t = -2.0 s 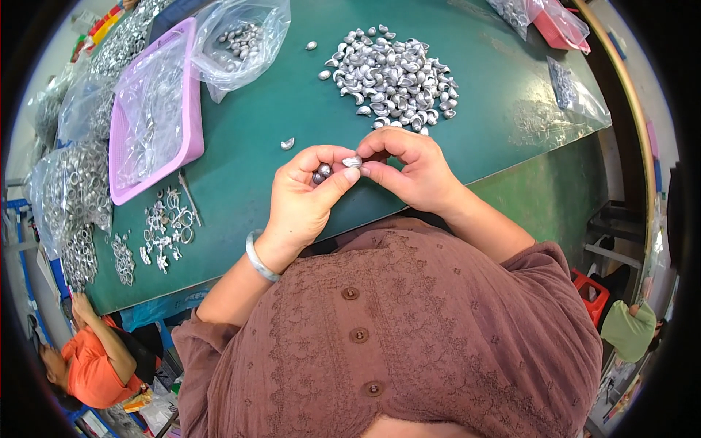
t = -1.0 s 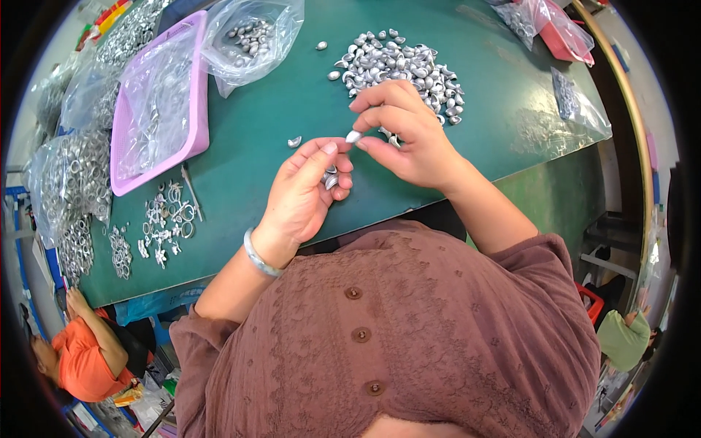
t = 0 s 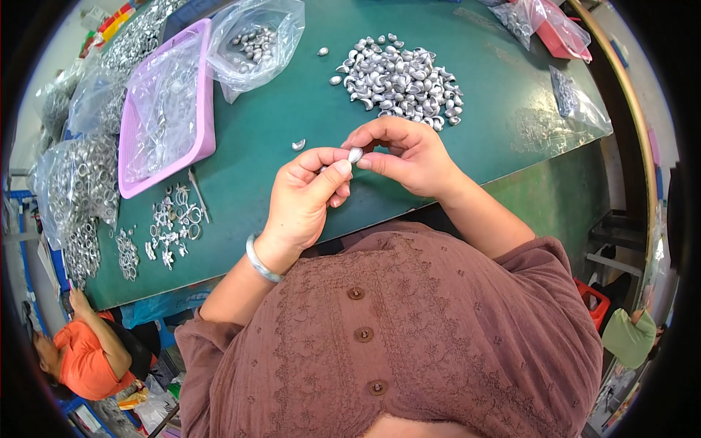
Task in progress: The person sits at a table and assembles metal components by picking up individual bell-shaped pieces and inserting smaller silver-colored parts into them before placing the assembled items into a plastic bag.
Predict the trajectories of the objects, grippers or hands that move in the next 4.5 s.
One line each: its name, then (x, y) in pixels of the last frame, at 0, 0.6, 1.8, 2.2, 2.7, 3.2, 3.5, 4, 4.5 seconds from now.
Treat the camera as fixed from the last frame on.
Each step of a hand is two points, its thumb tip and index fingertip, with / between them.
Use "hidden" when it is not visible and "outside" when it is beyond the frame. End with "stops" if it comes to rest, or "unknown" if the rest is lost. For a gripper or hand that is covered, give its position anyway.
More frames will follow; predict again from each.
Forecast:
handful of silver metal shells: hidden (332, 195) (328, 195) (334, 191) (331, 181) (337, 173) (337, 196) (335, 189) (305, 151)
silver metal shell: (355, 155) (349, 159) (348, 156) (343, 163) hidden hidden hidden hidden hidden
silver metal shell: hidden hidden hidden hidden (396, 144) (375, 157) (363, 169) (350, 166) hidden
left hand: (344, 162)/(352, 156) (337, 161)/(347, 161) (334, 154)/(345, 165) (332, 157)/(354, 158) (319, 157)/(342, 156) (358, 166)/(364, 156) (354, 159)/(358, 167) (338, 152)/(344, 169) (295, 124)/(305, 127)
right hand: (362, 160)/(356, 149) (358, 166)/(352, 151) (353, 166)/(350, 155) (362, 158)/(361, 144) (408, 154)/(408, 141) (388, 164)/(389, 158) (372, 174)/(374, 168) (363, 174)/(355, 167) (383, 136)/(384, 131)

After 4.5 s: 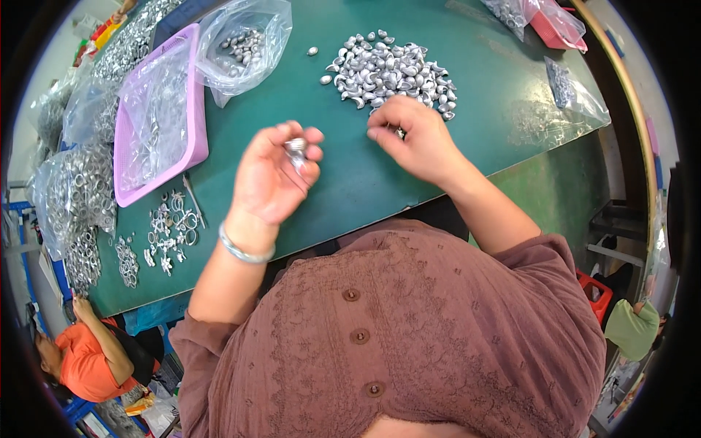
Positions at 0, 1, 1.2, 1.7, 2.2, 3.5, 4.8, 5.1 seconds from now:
silver metal shell: hidden hidden hidden hidden hidden (312, 103) (322, 156) (320, 157)
left hand: (284, 127)/(294, 129) (237, 34)/(242, 28) (247, 57)/(249, 45) (319, 129)/(319, 120) (303, 122)/(313, 140) (299, 143)/(308, 134) (318, 160)/(324, 146) (313, 161)/(322, 151)
right hand: (375, 135)/(375, 129) (348, 101)/(343, 98) (340, 94)/(336, 92) (330, 135)/(331, 122) (344, 137)/(343, 130) (321, 113)/(316, 101) (364, 108)/(354, 95) (366, 88)/(360, 85)

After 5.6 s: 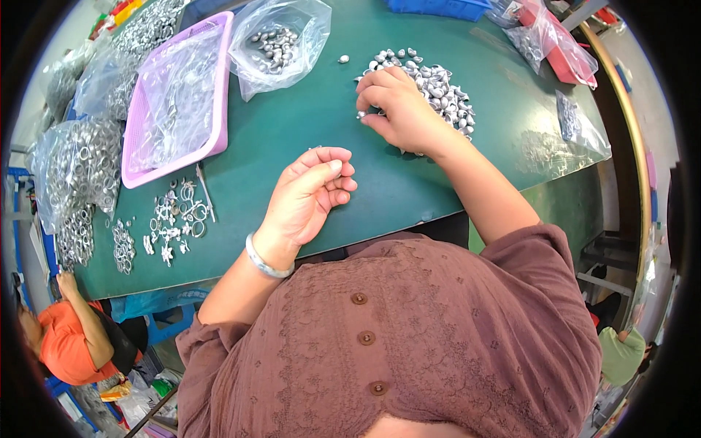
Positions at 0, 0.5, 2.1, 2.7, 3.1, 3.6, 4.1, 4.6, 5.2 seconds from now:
silver metal shell: (361, 115) (355, 149) hidden hidden hidden hidden hidden hidden hidden
left hand: (334, 161)/(346, 154) (340, 148)/(350, 154) (346, 149)/(351, 168) (357, 153)/(354, 175) (358, 148)/(356, 165) (356, 147)/(358, 166) (356, 147)/(358, 167) (363, 149)/(358, 171) (366, 149)/(360, 169)
right hand: (373, 114)/(365, 107) (362, 158)/(353, 126) (369, 168)/(362, 164) (366, 167)/(369, 172) (374, 164)/(373, 169) (376, 164)/(369, 167) (375, 170)/(368, 171) (370, 173)/(367, 177) (371, 174)/(367, 176)

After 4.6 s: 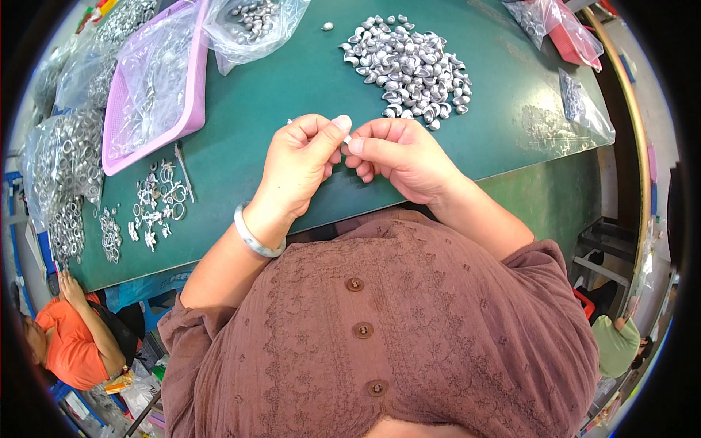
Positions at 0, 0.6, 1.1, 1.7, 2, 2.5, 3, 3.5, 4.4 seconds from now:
silver metal shell: (347, 139) (348, 140) (349, 142) (349, 144) (348, 144) (353, 124) hidden hidden hidden
silver metal shell: (290, 122) (290, 122) (290, 122) (290, 122) (290, 122) (290, 122) (290, 122) (301, 118) (320, 138)
left hand: (345, 118)/(341, 142) (349, 118)/(343, 140) (345, 120)/(345, 141) (343, 124)/(345, 141) (340, 126)/(345, 142) (326, 119)/(335, 127) (248, 125)/(252, 112) (301, 124)/(299, 115) (308, 131)/(325, 143)
right hand: (353, 144)/(351, 149) (355, 146)/(352, 148) (356, 152)/(351, 148) (357, 154)/(351, 150) (358, 151)/(351, 149) (360, 119)/(361, 129) outside (339, 123)/(330, 109) (337, 141)/(332, 142)

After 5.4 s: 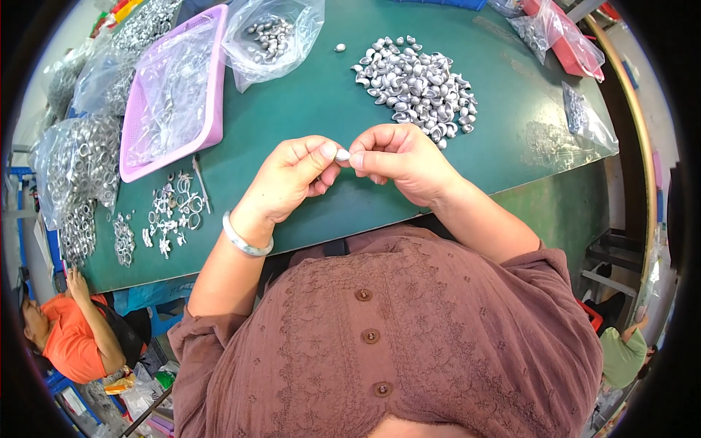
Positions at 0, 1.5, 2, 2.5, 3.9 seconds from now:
silver metal shell: (343, 155) (345, 150) (343, 146) (353, 138) hidden
left hand: (333, 143)/(344, 160) (340, 138)/(345, 155) (338, 134)/(344, 153) (342, 126)/(350, 145) (447, 126)/(454, 116)
right hand: (352, 158)/(354, 159) (352, 154)/(351, 159) (356, 151)/(351, 154) (361, 141)/(362, 150) (498, 169)/(504, 155)

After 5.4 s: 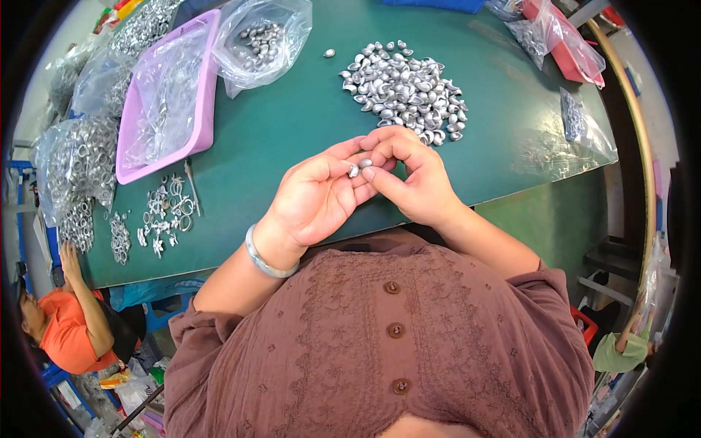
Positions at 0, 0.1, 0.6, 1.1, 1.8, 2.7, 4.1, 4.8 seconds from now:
small bunch of silver metal shells: (354, 170) (342, 171) (297, 201) (275, 203) (324, 181) (346, 161) hidden hidden
silver metal shell: (366, 163) (354, 164) (307, 187) (300, 200) (346, 184) (364, 162) hidden hidden
left hand: (353, 155)/(380, 140) (342, 157)/(370, 142) (282, 184)/(317, 176) (266, 189)/(297, 187) (325, 187)/(339, 153) (346, 166)/(358, 130) (331, 99)/(333, 79) (358, 135)/(365, 118)
right hand: (371, 173)/(378, 169) (362, 172)/(369, 171) (306, 194)/(305, 186) (295, 203)/(296, 193) (352, 190)/(347, 155) (368, 170)/(362, 139) (391, 91)/(392, 90) (373, 135)/(377, 130)

